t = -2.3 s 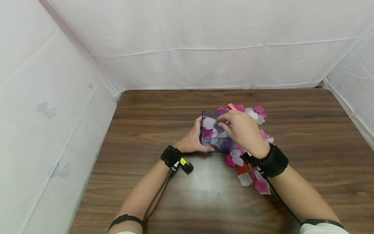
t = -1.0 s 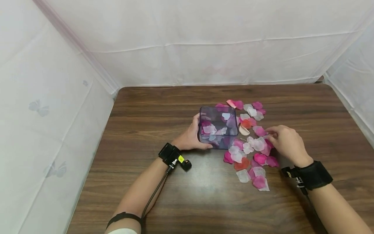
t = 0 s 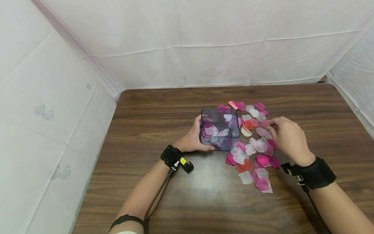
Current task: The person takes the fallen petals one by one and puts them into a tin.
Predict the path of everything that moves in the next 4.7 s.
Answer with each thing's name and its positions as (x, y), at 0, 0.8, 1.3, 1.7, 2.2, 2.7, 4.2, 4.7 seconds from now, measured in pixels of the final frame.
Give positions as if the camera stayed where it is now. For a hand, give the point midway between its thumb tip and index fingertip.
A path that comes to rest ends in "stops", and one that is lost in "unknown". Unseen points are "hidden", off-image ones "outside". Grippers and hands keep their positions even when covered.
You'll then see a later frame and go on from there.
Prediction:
pink petal: (266, 123) (225, 118) (225, 121) (224, 133) stops
magenta petal: (272, 143) (272, 143) (272, 143) (272, 143) (272, 142) (273, 142) (274, 135) (254, 116)
right hand: (264, 127) (225, 126) (223, 129) (226, 129) (256, 126) (272, 137) (275, 134) (257, 116)

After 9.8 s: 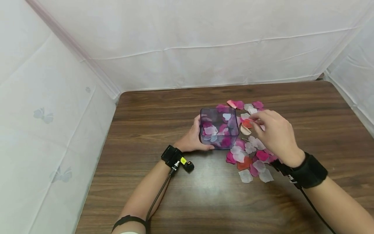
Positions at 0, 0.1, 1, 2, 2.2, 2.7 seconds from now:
white petal: (266, 175) (266, 175) (265, 175) (255, 157) (249, 145) (244, 133)

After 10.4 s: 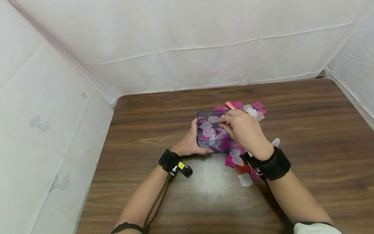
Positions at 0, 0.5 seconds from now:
right hand: (216, 125) (230, 121)

